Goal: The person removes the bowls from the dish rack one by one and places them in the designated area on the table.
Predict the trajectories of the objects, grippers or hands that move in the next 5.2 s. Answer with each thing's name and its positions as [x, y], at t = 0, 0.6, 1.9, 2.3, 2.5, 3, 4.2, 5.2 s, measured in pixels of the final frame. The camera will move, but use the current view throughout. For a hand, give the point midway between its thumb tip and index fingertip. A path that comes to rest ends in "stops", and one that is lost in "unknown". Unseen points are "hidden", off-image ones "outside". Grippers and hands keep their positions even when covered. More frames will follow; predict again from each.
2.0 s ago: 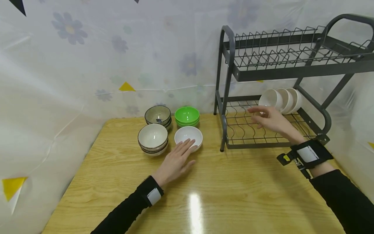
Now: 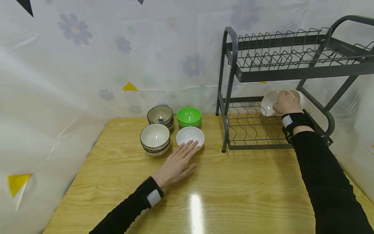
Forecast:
white bowl: [269, 103] [268, 103] [269, 106] [267, 108] [264, 110] [260, 114] [235, 133] [216, 149]
right hand: [281, 102] [278, 98] [282, 100] [281, 102] [278, 105] [273, 107] [244, 127] [224, 142]

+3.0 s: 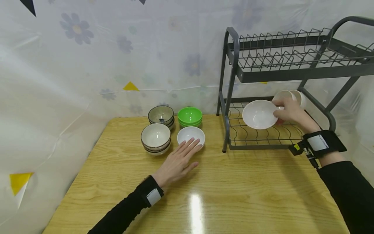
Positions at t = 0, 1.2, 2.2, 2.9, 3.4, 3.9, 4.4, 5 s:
white bowl: [261, 114] [236, 133] [216, 149] [208, 146] [201, 141] [196, 138] [192, 136] [190, 135]
left hand: [201, 154] [211, 155] [210, 163] [202, 160] [195, 154] [192, 151] [191, 147] [190, 147]
right hand: [274, 108] [245, 128] [224, 142] [227, 133] [230, 134] [237, 131] [254, 125] [280, 112]

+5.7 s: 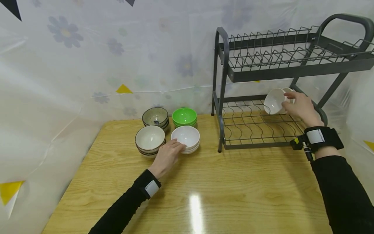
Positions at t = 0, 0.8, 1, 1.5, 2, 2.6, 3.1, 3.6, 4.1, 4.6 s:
white bowl: [275, 101] [274, 101] [274, 101] [274, 102] [275, 102] [269, 102] [266, 107] [263, 112] [258, 115] [249, 120]
left hand: [185, 149] [185, 150] [185, 149] [186, 149] [189, 147] [189, 147] [189, 147] [191, 148] [193, 148] [198, 150]
right hand: [286, 98] [284, 97] [285, 97] [285, 98] [285, 98] [284, 97] [280, 103] [278, 107] [272, 109] [261, 113]

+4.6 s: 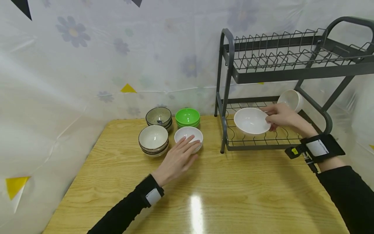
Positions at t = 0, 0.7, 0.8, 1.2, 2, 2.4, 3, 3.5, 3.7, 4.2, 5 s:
white bowl: [252, 122] [235, 131] [232, 133] [220, 139] [212, 146] [212, 147] [209, 147] [202, 143] [199, 142] [196, 139] [193, 136]
left hand: [201, 150] [208, 149] [209, 149] [214, 151] [214, 160] [211, 162] [207, 161] [199, 157] [197, 155] [194, 153] [192, 149]
right hand: [265, 115] [245, 123] [242, 124] [230, 129] [220, 136] [221, 138] [221, 133] [226, 129] [227, 128] stops

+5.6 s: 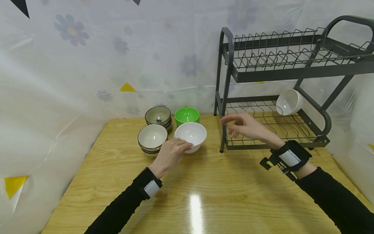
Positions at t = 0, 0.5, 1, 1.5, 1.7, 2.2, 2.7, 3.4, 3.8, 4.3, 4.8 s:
white bowl: [289, 102] [289, 102] [289, 102] [289, 102] [289, 102] [289, 102] [286, 102] [285, 102] [286, 102] [280, 100] [272, 108]
right hand: [227, 125] [227, 126] [228, 125] [235, 121] [248, 110] [283, 94] [299, 94] [298, 100] [297, 95] [295, 95] [289, 103]

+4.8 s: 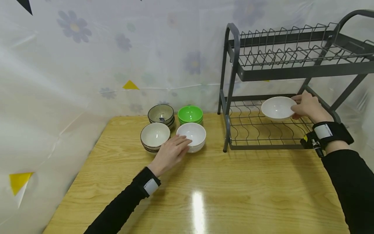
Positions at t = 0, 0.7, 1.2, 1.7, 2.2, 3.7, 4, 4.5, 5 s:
white bowl: [279, 109] [265, 117] [256, 123] [245, 132] [229, 140] [217, 147] [212, 143] [208, 139] [203, 136]
left hand: [192, 145] [195, 142] [201, 144] [207, 147] [213, 150] [208, 159] [205, 156] [202, 152] [201, 149]
right hand: [296, 103] [279, 110] [269, 115] [257, 121] [241, 128] [228, 135] [228, 132] [233, 136] [237, 138]

